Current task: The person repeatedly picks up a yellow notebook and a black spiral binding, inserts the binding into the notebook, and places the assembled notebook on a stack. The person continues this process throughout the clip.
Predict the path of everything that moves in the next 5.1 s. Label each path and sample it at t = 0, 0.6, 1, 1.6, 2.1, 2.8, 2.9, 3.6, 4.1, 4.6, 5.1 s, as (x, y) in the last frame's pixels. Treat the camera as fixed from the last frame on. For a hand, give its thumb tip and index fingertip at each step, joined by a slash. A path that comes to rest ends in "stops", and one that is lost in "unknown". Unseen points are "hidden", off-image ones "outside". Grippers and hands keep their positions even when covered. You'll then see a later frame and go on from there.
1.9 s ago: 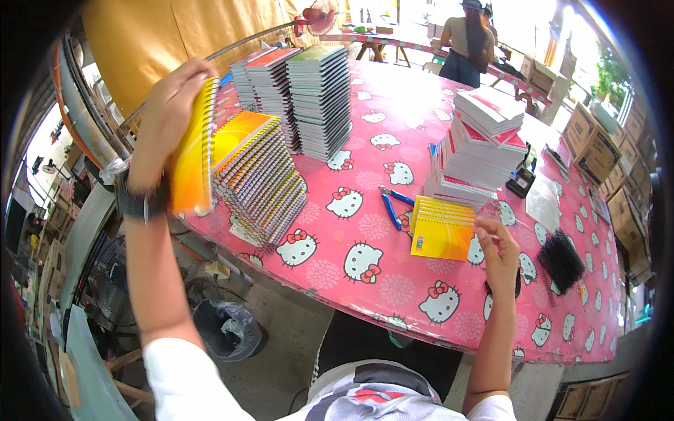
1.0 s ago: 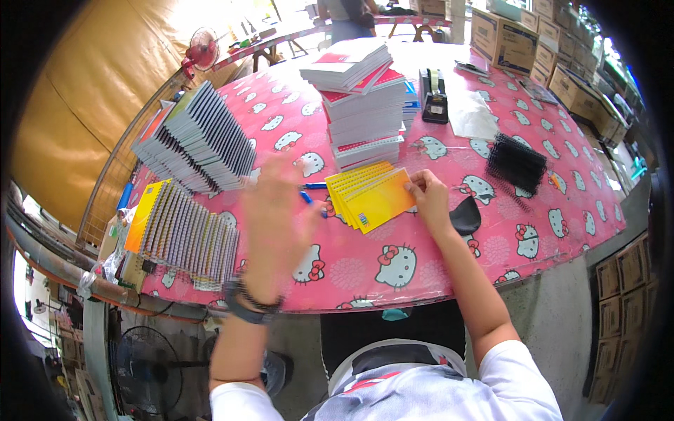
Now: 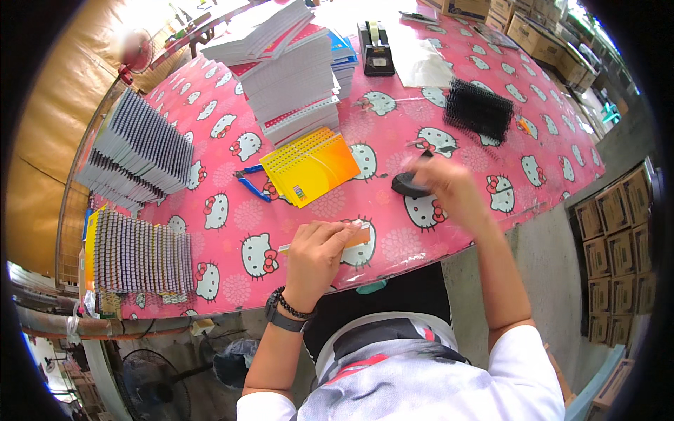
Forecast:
yellow notebook: (326, 241) (328, 246) (330, 248) (332, 252) (330, 253) (347, 255) (348, 251) (352, 246) (331, 263) (310, 272) (88, 255)
black spiral binding coil: (423, 164) (400, 232) (399, 241) (413, 245) (412, 257) (399, 251) (392, 246) (374, 226) (342, 231) (324, 243) (66, 248)
black curved rubber pad: (411, 182) (411, 182) (411, 182) (404, 230) (371, 240) (348, 238) (344, 224) (429, 179) stops
left hand: (346, 240)/(354, 227) (352, 243)/(353, 230) (371, 250)/(367, 235) (356, 257)/(340, 246) (357, 261)/(339, 248) (343, 256)/(319, 242) (343, 255)/(319, 241) (335, 246)/(314, 234) (328, 254)/(310, 246) (303, 266)/(287, 258) (81, 292)/(76, 291)
right hand: (424, 181)/(414, 171) (390, 240)/(376, 225) (393, 225)/(379, 199) (413, 234)/(392, 223) (395, 250)/(376, 239) (359, 236)/(358, 224) (355, 238)/(350, 224) (423, 188)/(429, 161) (325, 262)/(319, 234) (294, 271)/(295, 250) (313, 190)/(312, 146)

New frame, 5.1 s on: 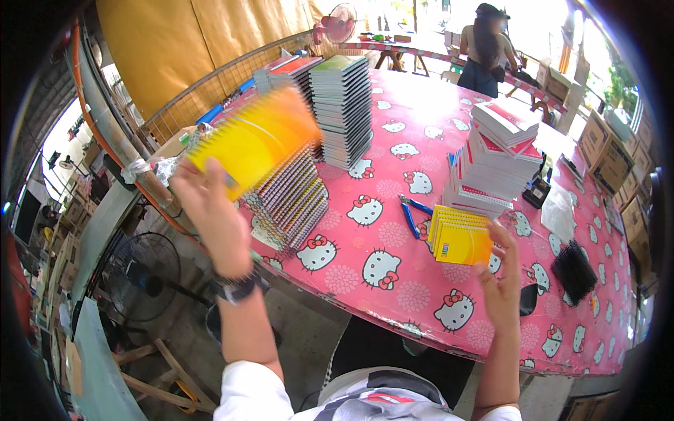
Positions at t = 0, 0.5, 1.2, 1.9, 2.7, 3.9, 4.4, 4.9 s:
yellow notebook: (464, 244) (470, 244) (447, 281) (445, 298) (440, 297) (431, 302) (440, 307) (443, 311)
black spiral binding coil: (238, 114) (271, 138) (271, 138) hidden hidden hidden hidden hidden
black spiral binding coil: hidden hidden hidden (566, 269) (500, 309) (480, 337) (476, 332) (478, 318)
black curved rubber pad: (527, 300) (527, 300) (527, 300) (527, 300) (527, 300) (481, 317) (479, 298) (474, 288)
left hand: (224, 160)/(209, 153) (251, 138)/(218, 119) (459, 294)/(474, 277) (454, 302)/(461, 299) (456, 304)/(462, 296) (446, 322)/(444, 308) (453, 315)/(454, 275) (435, 311)/(426, 291)
right hand: (478, 258)/(494, 229) (489, 248)/(495, 243) (551, 285)/(557, 279) (562, 273)/(567, 267) (489, 314)/(490, 301) (489, 326)/(478, 313) (480, 314)/(471, 303) (488, 300)/(467, 297)

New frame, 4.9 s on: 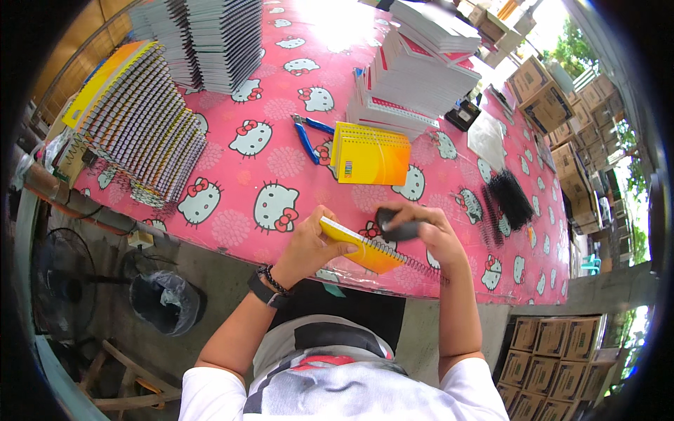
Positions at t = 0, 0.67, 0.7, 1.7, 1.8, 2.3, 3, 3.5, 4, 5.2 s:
yellow notebook: (361, 247) (359, 252) (359, 252) (387, 250) (385, 250) (382, 266) (357, 257) (335, 264) (359, 240) (104, 72)
black spiral binding coil: (408, 260) (388, 264) (387, 265) (388, 238) (379, 232) (387, 244) (377, 250) (343, 245) hidden hidden
black curved rubber pad: (398, 224) (376, 224) (376, 225) (420, 208) stops
left hand: (351, 249)/(336, 227) (355, 258)/(338, 239) (357, 258)/(339, 238) (372, 247)/(363, 232) (374, 246)/(366, 233) (371, 249)/(364, 240) (347, 249)/(342, 237) (340, 252)/(323, 232) (330, 231)/(324, 209) (253, 74)/(256, 56)
right hand: (418, 239)/(389, 233) (382, 228)/(376, 214) (381, 235)/(375, 217) (380, 264)/(391, 224) (375, 271)/(390, 226) (389, 254)/(397, 229) (359, 257)/(368, 236) (348, 256)/(348, 238) (381, 228)/(392, 211) (447, 221)/(452, 210)

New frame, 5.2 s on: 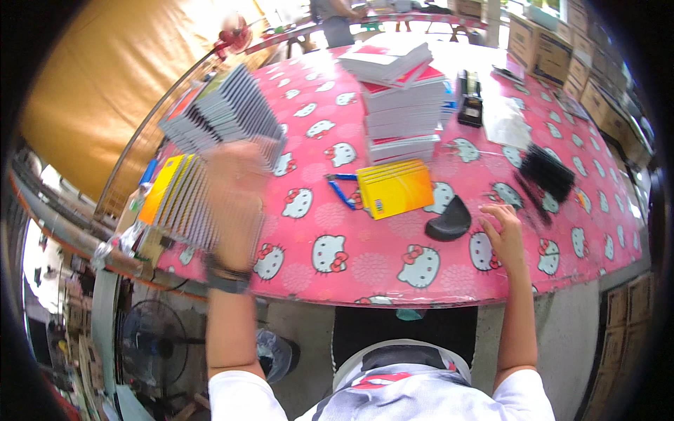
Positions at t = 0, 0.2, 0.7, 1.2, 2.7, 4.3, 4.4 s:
yellow notebook: (401, 194) (394, 191) (386, 191) (381, 255) (384, 261) (389, 275) (390, 276)
black spiral binding coil: hidden hidden (510, 205) (469, 236) (453, 255) (452, 296) (456, 295)
black curved rubber pad: (450, 220) (450, 220) (450, 220) (450, 220) (450, 220) (441, 259) (446, 266)
left hand: (260, 167)/(256, 154) (391, 192)/(390, 172) (378, 216)/(382, 201) (394, 259)/(398, 244) (411, 267)/(416, 256) (410, 289)/(397, 275) (410, 288)/(398, 272)
right hand: (479, 221)/(481, 209) (487, 228)/(487, 221) (502, 205)/(506, 195) (455, 241)/(447, 224) (443, 264)/(438, 251) (442, 275)/(432, 256) (445, 281)/(431, 262)

